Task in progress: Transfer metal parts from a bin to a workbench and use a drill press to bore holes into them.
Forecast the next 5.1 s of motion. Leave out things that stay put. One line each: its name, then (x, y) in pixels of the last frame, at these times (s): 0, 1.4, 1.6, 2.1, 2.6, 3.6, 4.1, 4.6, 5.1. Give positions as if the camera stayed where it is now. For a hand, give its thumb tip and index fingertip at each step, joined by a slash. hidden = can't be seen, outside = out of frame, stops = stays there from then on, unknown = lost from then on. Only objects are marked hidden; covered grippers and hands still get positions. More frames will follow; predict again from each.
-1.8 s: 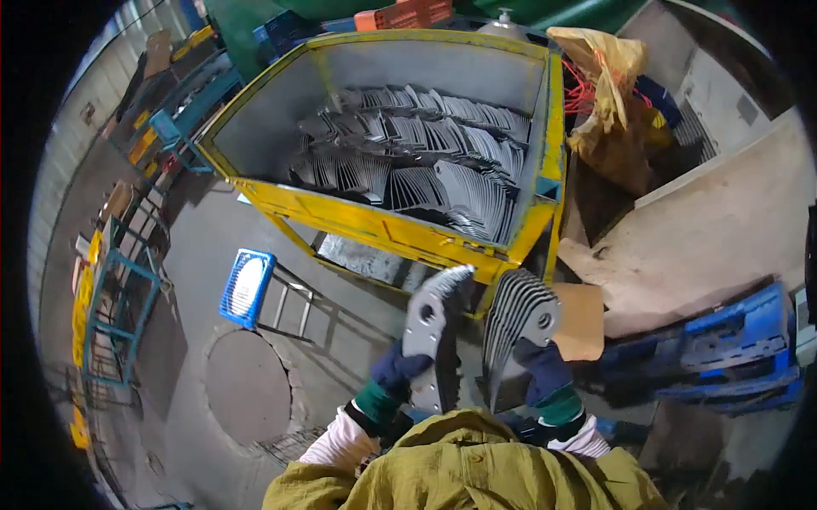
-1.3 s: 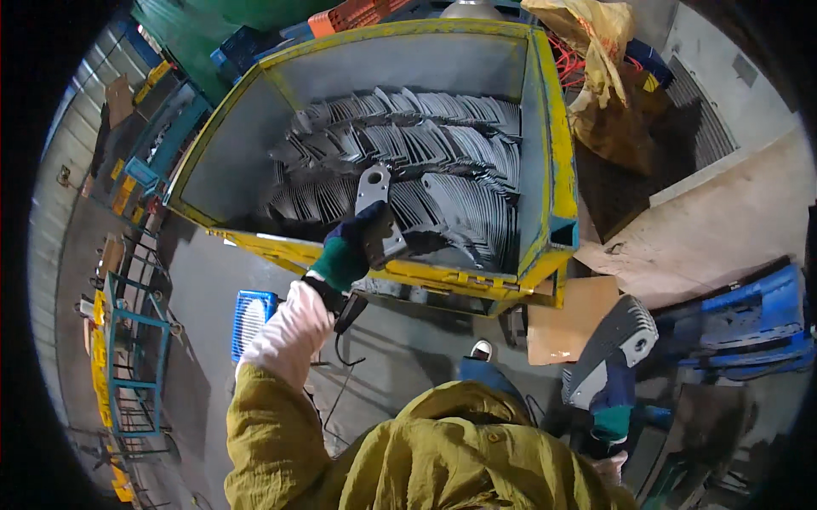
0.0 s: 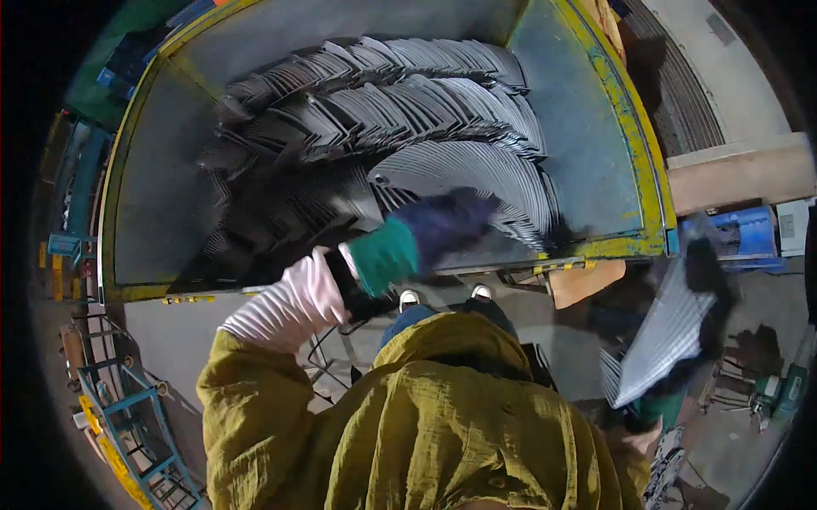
thick stack of curved metal plates: (670, 325) (340, 190) (345, 188) (345, 188) hidden hidden hidden hidden hidden
left hand: (470, 219)/(500, 193) (364, 214)/(367, 197) (344, 217)/(350, 190) (476, 335)/(500, 318) (548, 347)/(553, 351) (662, 408)/(658, 411) (661, 415)/(657, 413) (674, 434)/(667, 431) (666, 436)/(669, 431)
right hand: (680, 318)/(681, 292) (535, 247)/(521, 224) (546, 259)/(536, 242) (557, 368)/(550, 347) (574, 428)/(568, 425) (633, 460)/(625, 457) (635, 467)/(633, 464) (657, 486)/(647, 499) (655, 485)/(653, 495)

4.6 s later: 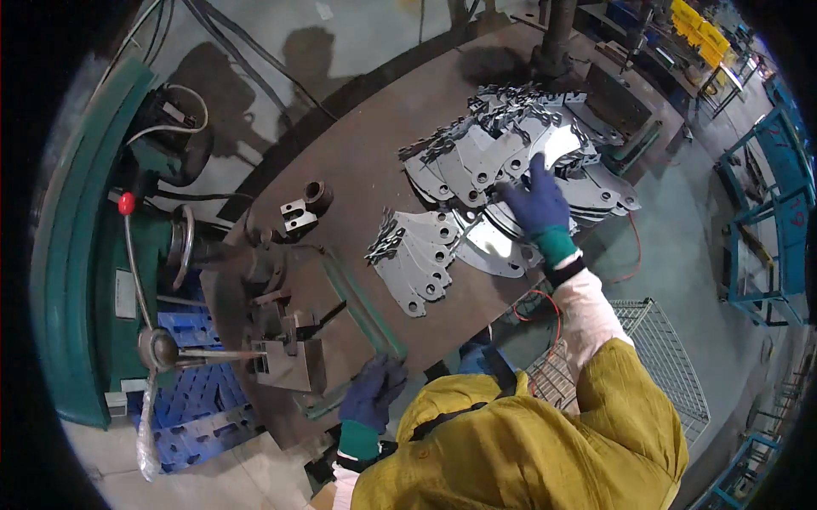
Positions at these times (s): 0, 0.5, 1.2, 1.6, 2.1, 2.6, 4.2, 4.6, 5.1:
small fanned pile of metal plates: (414, 255) (414, 255) (404, 264) (391, 283) (399, 284) stops
orange air blow gun: (548, 417) (548, 417) (548, 417) (548, 417) (548, 417) (548, 417) (579, 380) (588, 372) (545, 363)
left hand: (376, 367)/(385, 357) (392, 386)/(381, 366) (353, 411)/(363, 401) (353, 414)/(363, 405) (350, 408)/(361, 405) (371, 435)/(377, 423) (353, 442)/(350, 430) (355, 441)/(354, 430) (372, 445)/(370, 433)
right hand: (501, 187)/(539, 164) (501, 184)/(525, 155) (402, 258)/(413, 209) (387, 284)/(404, 241) (636, 330)/(666, 325) (632, 443)/(627, 444) (566, 369)/(592, 375) (577, 358)/(584, 360) (543, 365)/(534, 359)

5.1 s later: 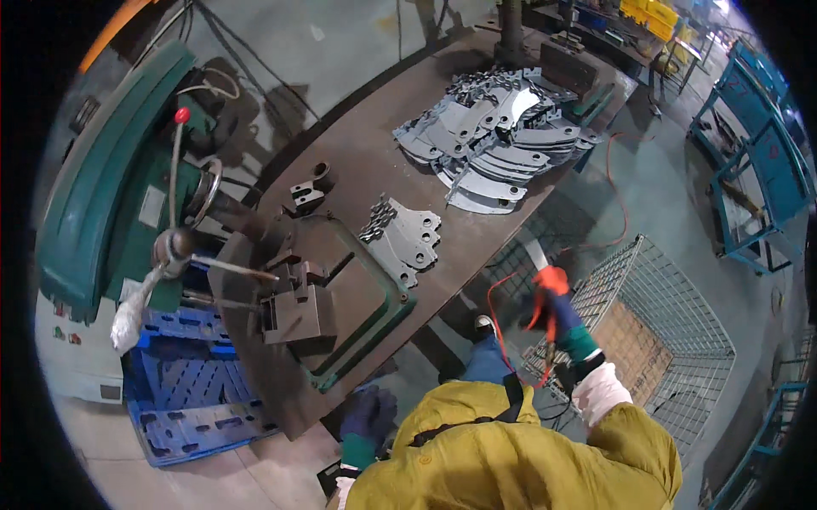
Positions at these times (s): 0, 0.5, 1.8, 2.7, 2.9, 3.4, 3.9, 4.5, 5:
orange air blow gun: (550, 280) (491, 233) (519, 294) (457, 124) (508, 88) (441, 142) (361, 231) (303, 401) (376, 416)
left hand: (387, 407)/(383, 396) (371, 408)/(376, 400) (376, 434)/(378, 420) (368, 427)/(373, 426) (379, 429)/(384, 430) (368, 410)/(370, 402) (370, 427)/(365, 416) (315, 456)/(320, 448) (300, 421)/(303, 410)
right hand: (550, 295)/(540, 293) (484, 238)/(480, 256) (524, 291)/(524, 302) (453, 149)/(451, 137) (498, 107)/(499, 97) (447, 150)/(457, 172) (385, 234)/(394, 257) (322, 402)/(332, 391) (390, 414)/(387, 394)

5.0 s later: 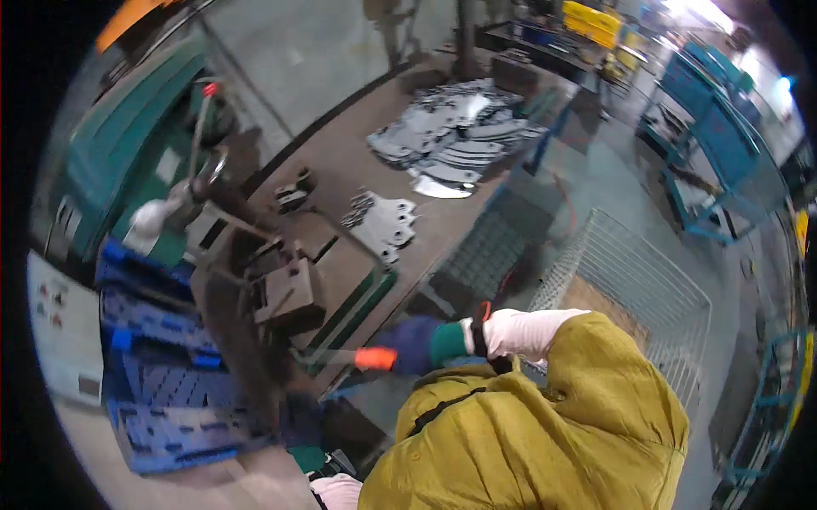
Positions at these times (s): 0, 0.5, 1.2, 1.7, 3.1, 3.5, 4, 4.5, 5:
orange air blow gun: (375, 360) (594, 294) (576, 291) (560, 289) stops
handful of curved metal plates: hidden hidden (477, 108) (479, 101) (452, 107) (376, 206) (362, 233) (381, 204) (381, 204)
long row of overlapping metal plates: (470, 156) (470, 156) (470, 156) (470, 156) (470, 156) (470, 156) (470, 156) (488, 168) (486, 171)
left hand: (289, 406)/(292, 395) (338, 351)/(345, 345) (368, 341)/(376, 336) (430, 219)/(430, 218) (441, 141)/(432, 104) (398, 236)/(364, 223) (374, 258)/(344, 243) (432, 185)/(400, 182) (441, 182)/(410, 176)
right hand: (386, 366)/(380, 351) (577, 286)/(578, 293) (540, 257)/(531, 261) (462, 118)/(478, 121) (447, 121)/(443, 125) (396, 239)/(377, 231) (465, 134)/(464, 130) (520, 128)/(527, 123) (512, 133)/(527, 137)

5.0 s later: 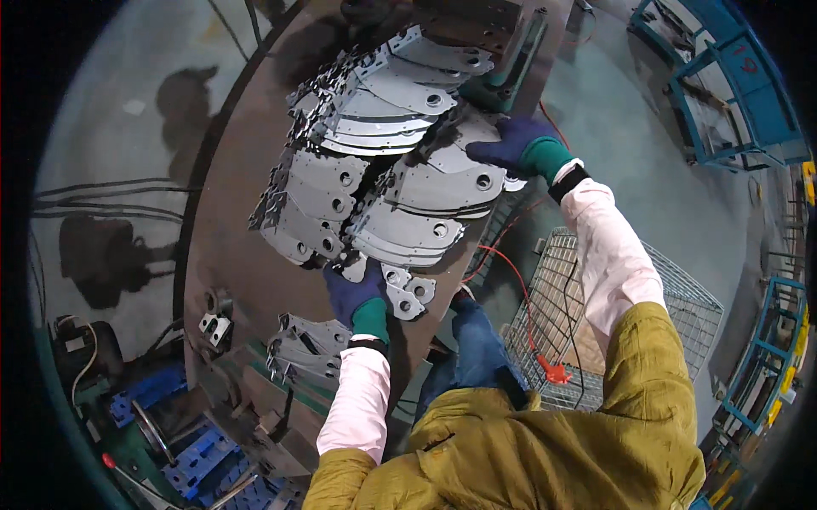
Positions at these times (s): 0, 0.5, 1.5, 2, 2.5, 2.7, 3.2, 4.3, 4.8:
long row of overlapping metal plates: (440, 189) (451, 191) (451, 221) (443, 239) (431, 245) (430, 246) (427, 241) (408, 241) (408, 241)
single curved metal plate: hidden hidden hidden hidden hidden hidden hidden (363, 330) (309, 453)
left hand: (374, 264)/(328, 264) (433, 191)/(404, 160) (433, 230)/(403, 203) (422, 257)/(393, 229) (419, 263)/(391, 237) (414, 268)/(389, 242) (387, 269)/(364, 239) (317, 490)/(304, 486) (330, 498)/(319, 483)
right hand: (474, 150)/(502, 129) (452, 141)/(448, 111) (449, 185)/(481, 160) (437, 206)/(460, 168) (426, 210)/(432, 170) (423, 217)/(433, 172) (448, 195)/(462, 181) (390, 358)/(390, 319) (340, 462)/(330, 445)

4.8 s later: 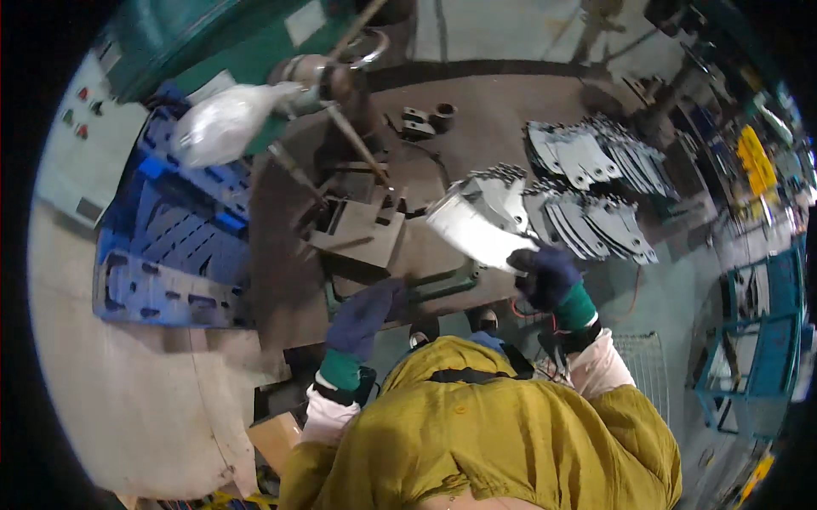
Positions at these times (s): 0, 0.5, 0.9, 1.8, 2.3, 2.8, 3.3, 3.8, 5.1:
single curved metal plate: (477, 235) (368, 287) (338, 243) (336, 233) (335, 234) (337, 233) (342, 228) (340, 232) (334, 237)
left hand: (390, 303)/(392, 282) (357, 320)/(349, 306) (343, 259)/(349, 261) (337, 238)/(346, 251) (337, 240)/(343, 248) (333, 243)/(336, 249) (341, 240)/(335, 252) (338, 244)/(343, 261) (329, 246)/(343, 254)
right hand: (523, 257)/(513, 245) (411, 253)/(408, 269) unknown

